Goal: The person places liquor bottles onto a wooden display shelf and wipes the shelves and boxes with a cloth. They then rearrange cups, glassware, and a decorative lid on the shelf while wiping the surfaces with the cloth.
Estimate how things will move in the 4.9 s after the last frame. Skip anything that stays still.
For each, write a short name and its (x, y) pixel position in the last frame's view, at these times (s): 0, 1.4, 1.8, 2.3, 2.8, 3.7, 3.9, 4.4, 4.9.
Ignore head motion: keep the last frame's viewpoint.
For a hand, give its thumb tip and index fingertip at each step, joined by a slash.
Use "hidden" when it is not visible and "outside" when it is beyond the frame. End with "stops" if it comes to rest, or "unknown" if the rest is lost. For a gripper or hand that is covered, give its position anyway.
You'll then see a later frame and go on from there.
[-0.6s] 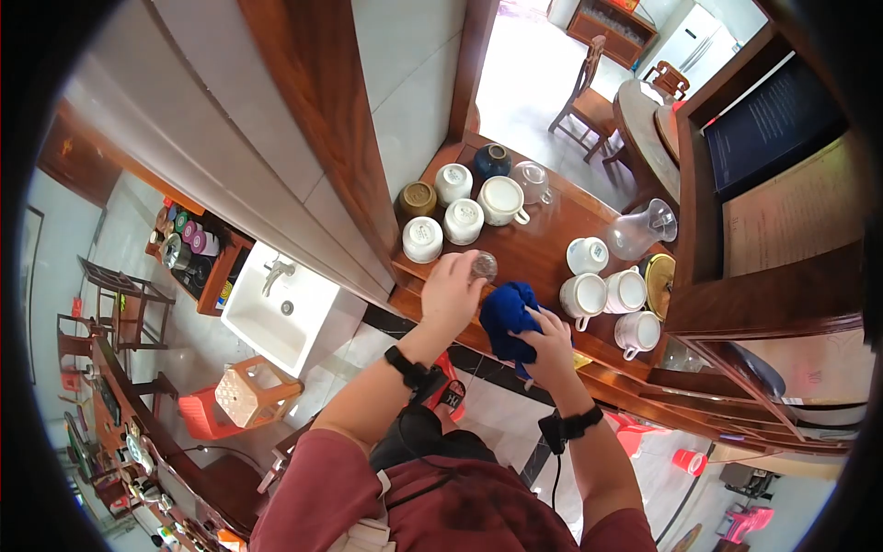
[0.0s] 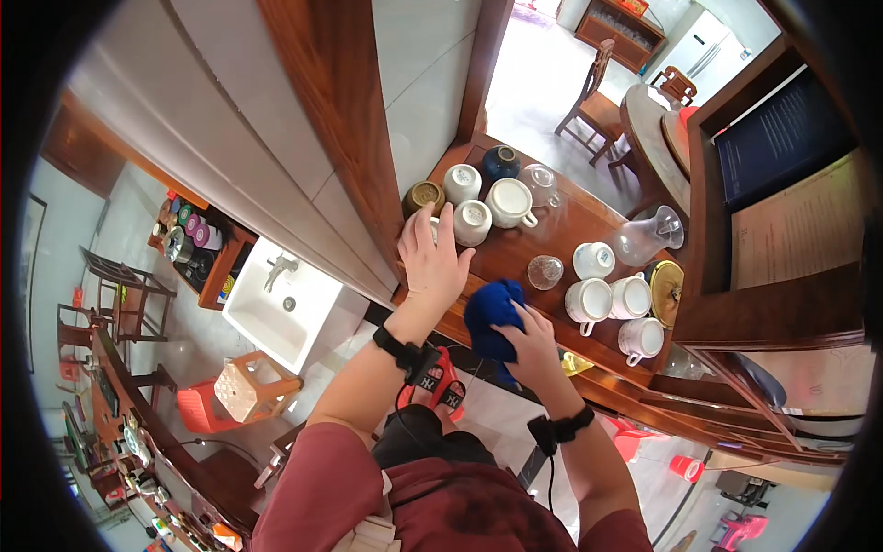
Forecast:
blue cloth: (493, 319) (439, 276) (413, 281) (388, 259) (145, 76) (478, 289) (517, 330) (532, 339) (530, 338)
white patterned cup: (470, 222) (457, 351) (425, 345) (329, 362) (314, 356) (447, 339) (516, 286) (604, 209) (608, 221)
left hand: (474, 248)/(458, 203) (455, 388)/(437, 314) (432, 379)/(400, 312) (349, 394)/(296, 337) (334, 394)/(279, 332) (454, 373)/(434, 302) (511, 313)/(515, 249) (608, 227)/(595, 198) (603, 233)/(603, 199)
right hand: (502, 348)/(494, 324) (451, 311)/(435, 290) (423, 312)/(405, 297) (372, 271)/(417, 221) (177, 227)/(154, 177) (488, 325)/(482, 296) (516, 348)/(512, 323) (537, 365)/(531, 343) (535, 362)/(530, 344)

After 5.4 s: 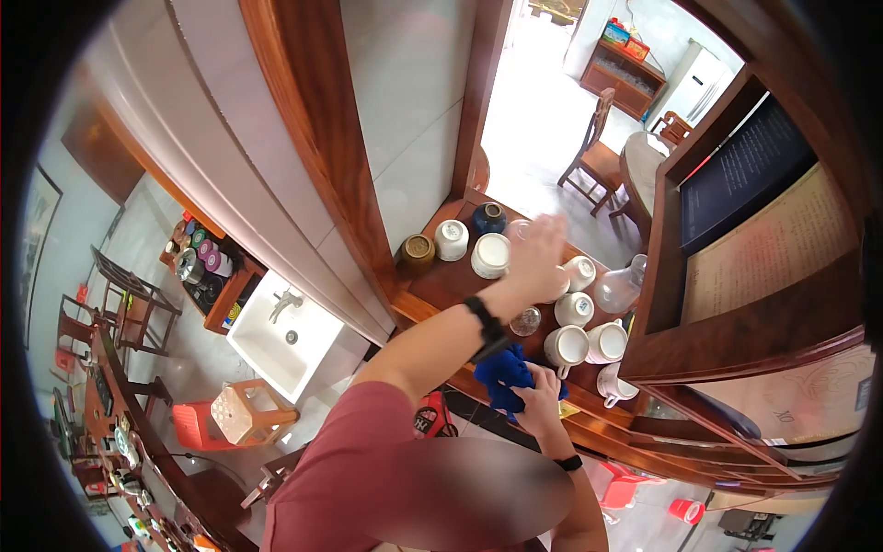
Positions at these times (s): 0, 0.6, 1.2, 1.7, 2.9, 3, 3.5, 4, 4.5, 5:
blue cloth: (505, 375) (504, 377) (516, 225) (478, 225) (426, 274) (422, 281) (447, 244) (425, 270) (455, 324) (477, 335)
small white cup: (451, 239) (459, 241) (460, 249) (429, 346) (419, 351) (418, 353) (409, 362) (409, 360) (456, 233) (458, 218)
left hand: (566, 265)/(551, 211) (469, 259)/(450, 222) (465, 269)/(445, 232) (434, 364)/(412, 321) (425, 364)/(401, 328) (423, 367)/(400, 332) (414, 373)/(391, 342) (413, 374)/(388, 338) (468, 244)/(442, 213) (464, 233)/(444, 198)
right hand: (513, 400)/(507, 385) (513, 401)/(504, 382) (540, 207)/(541, 194) (462, 210)/(476, 200) (439, 283)/(429, 288) (441, 294)/(429, 299) (429, 265)/(423, 210) (428, 302)/(404, 276) (458, 354)/(435, 335) (481, 365)/(458, 352)

